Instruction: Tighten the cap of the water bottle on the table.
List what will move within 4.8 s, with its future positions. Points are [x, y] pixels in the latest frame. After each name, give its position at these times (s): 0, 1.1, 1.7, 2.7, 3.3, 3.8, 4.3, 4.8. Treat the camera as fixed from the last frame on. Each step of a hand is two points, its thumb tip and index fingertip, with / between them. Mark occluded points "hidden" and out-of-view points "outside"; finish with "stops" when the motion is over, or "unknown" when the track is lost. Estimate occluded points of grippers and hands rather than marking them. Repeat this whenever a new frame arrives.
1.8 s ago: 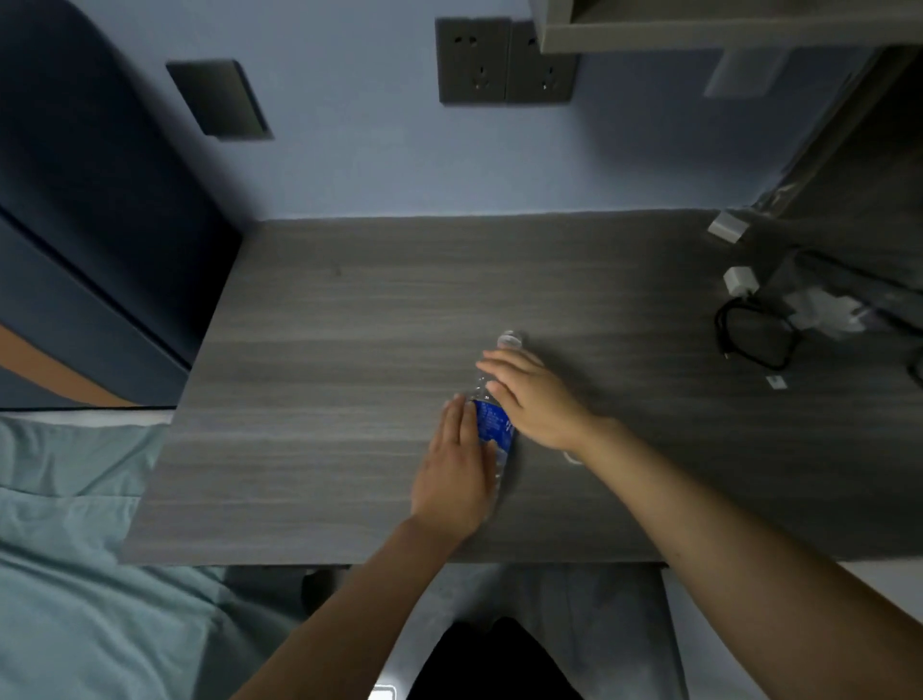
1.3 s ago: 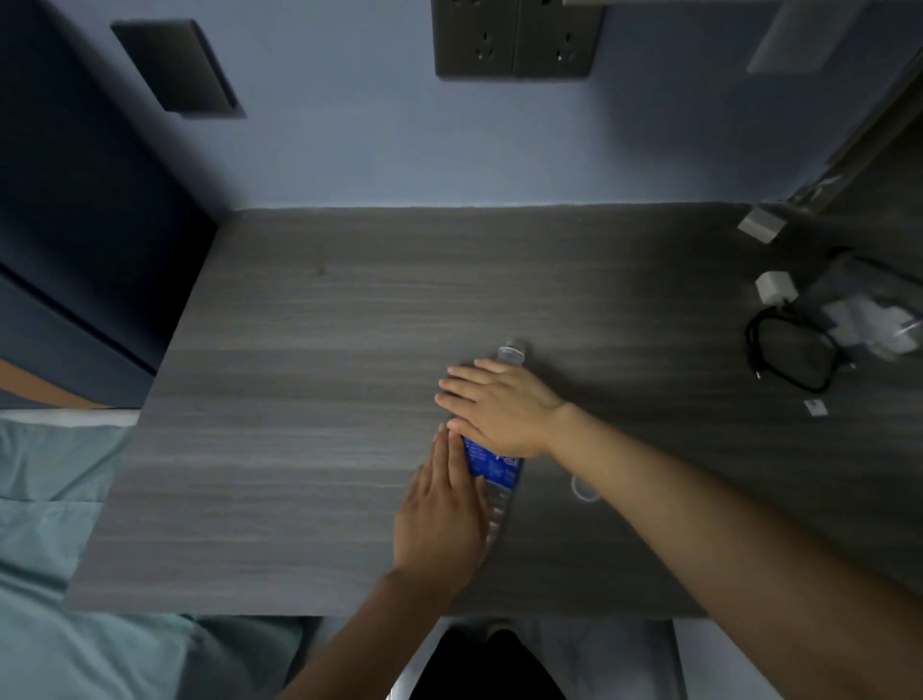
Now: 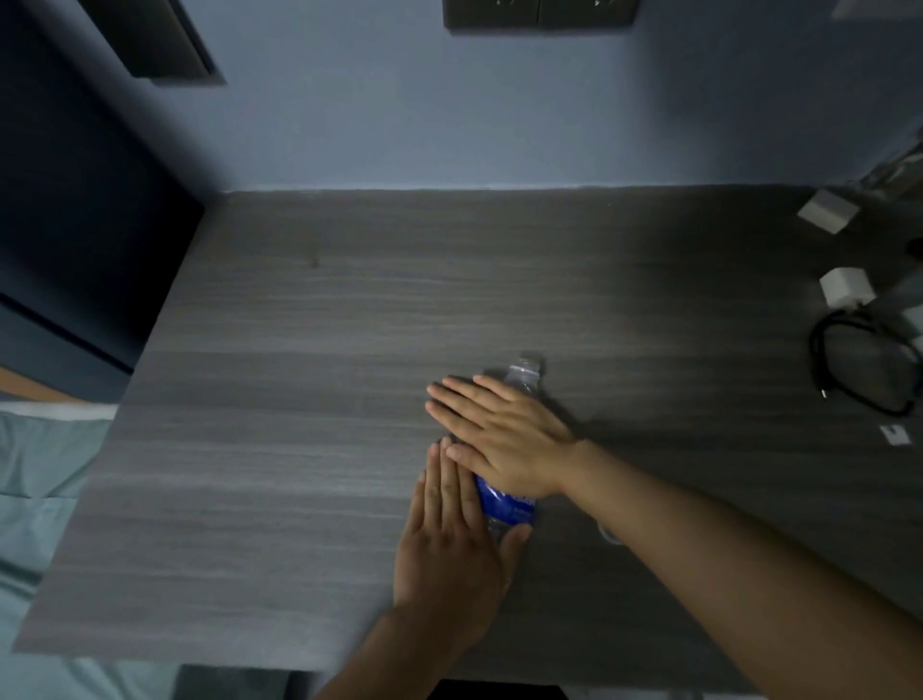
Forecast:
clear plastic water bottle with blue label: [503, 494] [493, 507] [494, 524] [454, 583] [445, 614] [448, 616] [456, 611] [454, 619]
white bottle cap: [611, 531] hidden hidden [602, 504] [607, 542] [606, 548] [609, 538] [605, 520]
left hand: [526, 523]/[466, 443] [490, 498]/[485, 456] [508, 487]/[501, 468] [483, 551]/[469, 550] [474, 578]/[468, 576] [478, 586]/[464, 581] [482, 577]/[469, 579] [481, 578]/[475, 585]
right hand: [442, 446]/[421, 393] [454, 422]/[480, 432] [479, 421]/[495, 432] [589, 537]/[587, 476] [602, 560]/[590, 505] [599, 526]/[579, 519] [600, 509]/[599, 550] [607, 534]/[596, 538]

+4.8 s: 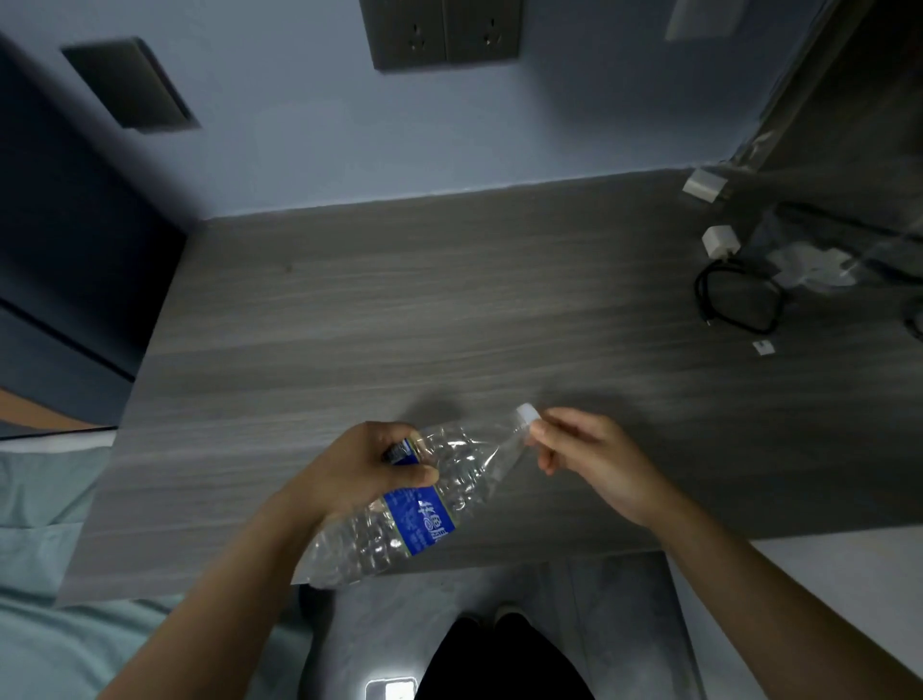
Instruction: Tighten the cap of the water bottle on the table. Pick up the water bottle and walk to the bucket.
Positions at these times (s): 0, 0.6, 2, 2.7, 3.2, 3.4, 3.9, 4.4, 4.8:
clear plastic water bottle with blue label: [418, 502] [419, 508] [348, 690] outside outside outside outside hidden hidden
white bottle cap: [528, 417] [527, 424] [454, 648] outside outside outside outside hidden hidden
left hand: [438, 474]/[432, 474] [438, 478]/[427, 478] [367, 676]/[356, 653] outside outside outside outside unknown
right hand: [530, 428]/[522, 431] [525, 421]/[523, 429] outside outside outside outside outside unknown

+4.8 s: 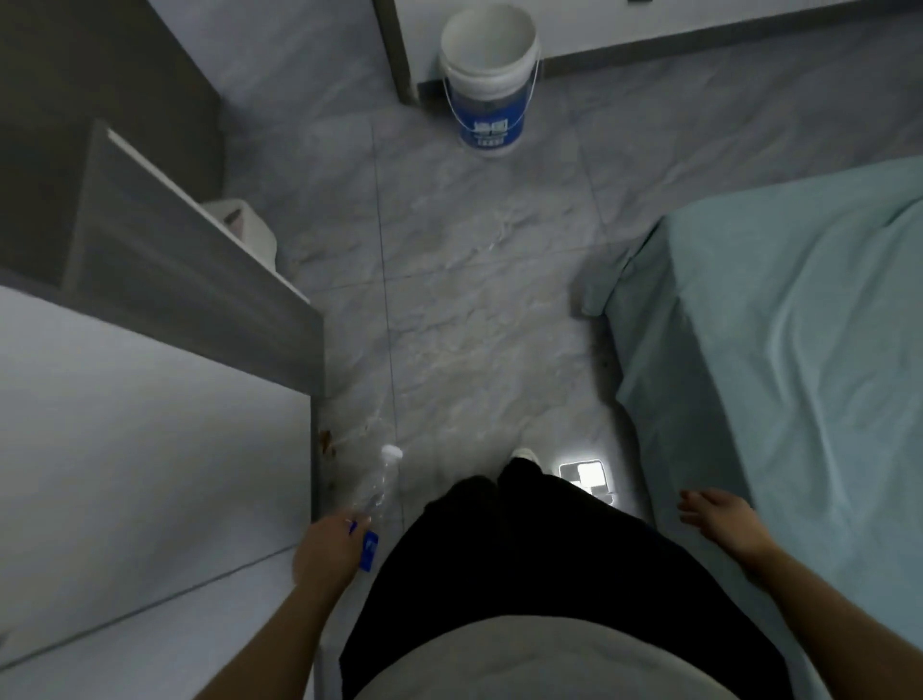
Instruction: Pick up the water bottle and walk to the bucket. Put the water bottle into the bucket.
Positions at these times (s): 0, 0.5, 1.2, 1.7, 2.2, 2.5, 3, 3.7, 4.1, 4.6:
clear plastic water bottle with blue label: [363, 540] [362, 325] [418, 98] [419, 20] outside outside [482, 50] [486, 119] [490, 127] [491, 114]
white bottle cap: [391, 453] [385, 274] [433, 60] outside outside outside [495, 28] hidden hidden hidden
left hand: [364, 518]/[359, 532] [362, 320]/[361, 334] [415, 90]/[412, 99] [417, 16]/[416, 19] outside outside [476, 41]/[477, 44] [483, 108]/[485, 115] [485, 114]/[484, 118] [485, 107]/[484, 114]
right hand: [691, 501]/[678, 504] [641, 282]/[632, 294] [659, 67]/[651, 89] [623, 3]/[620, 23] outside outside [535, 25]/[541, 29] [534, 26]/[531, 28] stops

